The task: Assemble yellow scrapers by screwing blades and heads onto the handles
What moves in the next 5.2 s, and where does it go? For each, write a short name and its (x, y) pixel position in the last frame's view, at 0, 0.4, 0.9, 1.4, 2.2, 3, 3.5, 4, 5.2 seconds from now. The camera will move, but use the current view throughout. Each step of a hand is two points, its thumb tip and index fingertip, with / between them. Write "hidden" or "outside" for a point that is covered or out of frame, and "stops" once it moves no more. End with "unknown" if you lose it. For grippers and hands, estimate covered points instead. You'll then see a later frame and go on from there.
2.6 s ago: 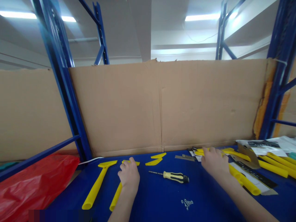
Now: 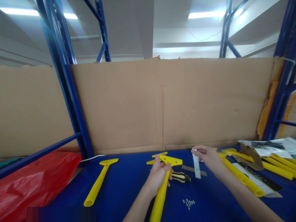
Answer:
yellow scraper handle: (163, 187) (163, 187) (163, 187) (163, 186) (164, 186) (168, 187) (169, 188) (171, 188) (177, 187)
metal scraper blade: (197, 165) (188, 158) (182, 144) (177, 150) (174, 152) (171, 158) (171, 158) (172, 159) (174, 157)
right hand: (191, 149)/(191, 150) (192, 146)/(195, 146) (186, 151)/(189, 145) (183, 153)/(185, 149) (181, 155)/(182, 151) (177, 160)/(177, 160) (175, 158)/(176, 163) (175, 160)/(176, 161) (177, 155)/(179, 159)

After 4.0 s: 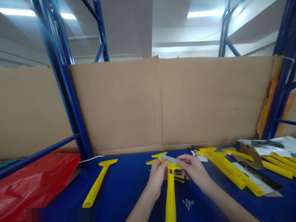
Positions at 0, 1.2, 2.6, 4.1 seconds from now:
yellow scraper handle: (171, 188) (176, 187) (179, 186) (187, 185)
left hand: (171, 157)/(171, 161) (166, 153)/(169, 157) (167, 153)/(168, 156) (171, 155)/(169, 154)

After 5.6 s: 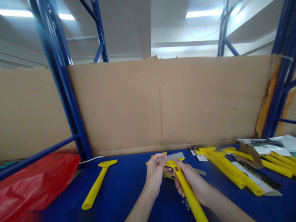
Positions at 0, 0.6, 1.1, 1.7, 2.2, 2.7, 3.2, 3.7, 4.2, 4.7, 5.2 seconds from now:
yellow scraper head plate: hidden hidden (155, 161) (155, 162) (155, 162) (153, 161) (152, 158) (145, 154) (143, 151) (148, 149) (168, 155)
left hand: (170, 155)/(167, 155) (168, 156)/(167, 156) (151, 151)/(153, 152) (152, 161)/(155, 159) (151, 165)/(152, 162) (151, 165)/(151, 167) (147, 168)/(152, 158) (144, 159)/(145, 149) (143, 151)/(141, 146) (146, 147)/(144, 147) (164, 152)/(161, 152)

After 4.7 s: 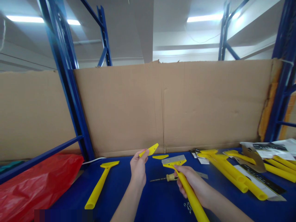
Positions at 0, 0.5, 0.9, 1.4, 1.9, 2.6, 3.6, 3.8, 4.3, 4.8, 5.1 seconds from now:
metal scraper blade: (174, 159) (176, 159) (175, 159) (175, 159) (175, 159) (185, 151) (179, 154) (178, 155) (176, 154) (175, 155) (174, 155)
yellow scraper head plate: (150, 150) (169, 157) (174, 162) (174, 164) (175, 163) (184, 155) (179, 158) (178, 159) (177, 159) (176, 159) (175, 160)
left hand: (148, 149)/(145, 149) (166, 154)/(163, 154) (172, 158)/(169, 158) (171, 162)/(168, 160) (172, 162)/(169, 159) (179, 188)/(179, 191) (180, 182)/(178, 181) (169, 160)/(167, 161) (170, 159)/(169, 161) (171, 158)/(163, 157) (171, 161)/(163, 158)
right hand: (175, 164)/(175, 172) (173, 167)/(174, 173) (172, 169)/(173, 174) (172, 171)/(172, 175) (174, 166)/(172, 175) (183, 157)/(182, 163) (179, 159)/(177, 166) (178, 161)/(176, 168) (176, 160)/(175, 168) (174, 161)/(174, 168) (173, 161)/(173, 171)

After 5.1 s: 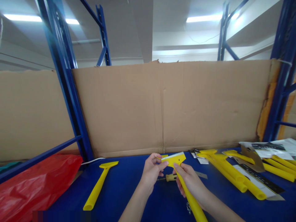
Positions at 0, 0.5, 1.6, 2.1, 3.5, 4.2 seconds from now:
yellow scraper handle: (185, 187) (186, 187) (193, 184) (192, 184) (188, 185) (189, 185)
metal scraper blade: (173, 155) (173, 155) (182, 149) (182, 150) (177, 152) (178, 151)
yellow scraper head plate: (174, 160) (175, 159) (182, 153) (182, 155) (178, 156) (178, 155)
small silver screw: hidden hidden (177, 154) (176, 155) (172, 158) (173, 157)
small silver screw: hidden hidden (190, 209) hidden (165, 159) (177, 184)
left hand: (171, 161)/(162, 158) (171, 160)/(164, 158) (187, 210)/(191, 209) (181, 208)/(186, 209) (169, 158)/(166, 157) (178, 184)/(178, 185)
right hand: (172, 162)/(173, 171) (173, 161)/(174, 169) (181, 155)/(180, 162) (180, 156)/(180, 162) (177, 157)/(176, 166) (177, 156)/(177, 165)

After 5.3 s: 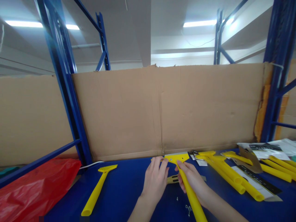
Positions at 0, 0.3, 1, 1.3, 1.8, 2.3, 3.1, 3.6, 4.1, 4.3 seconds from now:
yellow scraper handle: (187, 186) (187, 187) (188, 186) (189, 186) (189, 185) (178, 151) (152, 148) (154, 148) (161, 148) (166, 150)
metal scraper blade: (176, 154) (175, 155) (175, 157) (175, 157) (175, 158) (171, 158) (165, 159) (166, 159) (175, 161) hidden
yellow scraper head plate: (177, 158) (176, 159) (176, 161) (176, 161) (176, 161) (171, 161) (162, 157) (164, 158) (171, 160) (177, 161)
small silver screw: (177, 199) (177, 199) (177, 199) (177, 199) (177, 199) (177, 199) (177, 199) (177, 197) (171, 172) (173, 170)
left hand: (165, 166)/(168, 162) (162, 165)/(168, 159) (165, 168)/(170, 163) (165, 169)/(169, 163) (163, 169)/(169, 163) (162, 164)/(165, 162) (165, 161)/(162, 161) (167, 163)/(162, 162) (174, 166)/(169, 166) (180, 170)/(175, 169)
right hand: (176, 160)/(176, 168) (175, 161)/(174, 169) (174, 160)/(172, 171) (174, 160)/(172, 172) (174, 161)/(173, 173) (179, 157)/(175, 168) (180, 193)/(175, 191) (180, 194)/(177, 199) (171, 170)/(171, 176) (173, 167)/(171, 172)

